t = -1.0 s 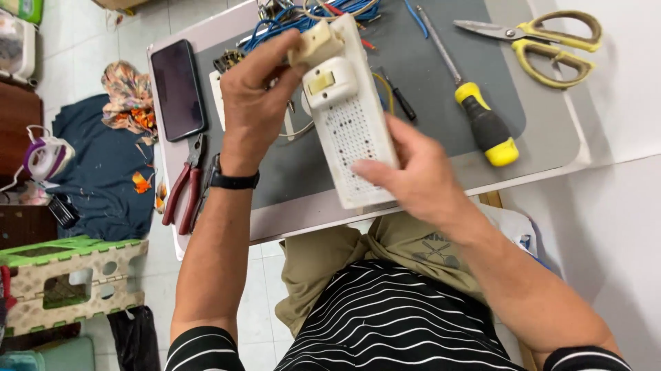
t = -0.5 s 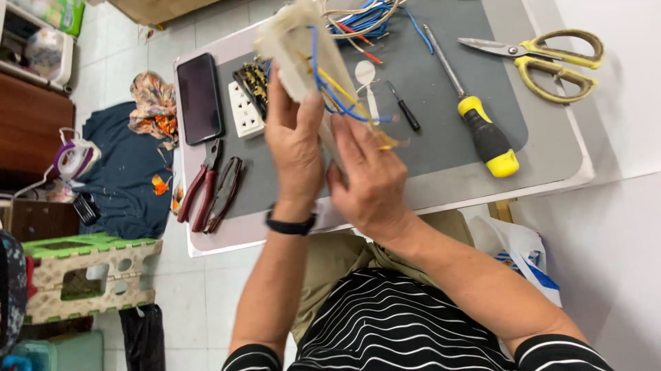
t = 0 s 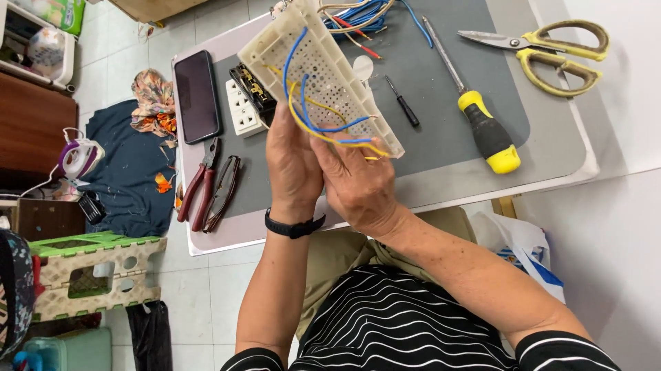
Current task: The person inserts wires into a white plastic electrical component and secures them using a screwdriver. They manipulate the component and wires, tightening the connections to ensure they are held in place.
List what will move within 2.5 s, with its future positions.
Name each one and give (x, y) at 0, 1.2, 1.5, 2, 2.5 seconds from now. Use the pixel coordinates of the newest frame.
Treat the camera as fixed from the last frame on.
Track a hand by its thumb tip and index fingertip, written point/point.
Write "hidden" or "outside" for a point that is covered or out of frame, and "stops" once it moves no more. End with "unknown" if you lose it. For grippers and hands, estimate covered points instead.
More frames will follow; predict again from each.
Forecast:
white plastic switch board with wires: (321, 87) (281, 106) (296, 115) (351, 124) (353, 124)
left hand: (285, 103)/(298, 82) (245, 107)/(278, 72) (263, 106)/(291, 74) (358, 107)/(335, 78) (377, 97)/(318, 65)
right hand: (327, 150)/(306, 132) (316, 136)/(309, 146) (361, 89)/(349, 74) (428, 139)/(427, 107) (557, 249)/(522, 214)

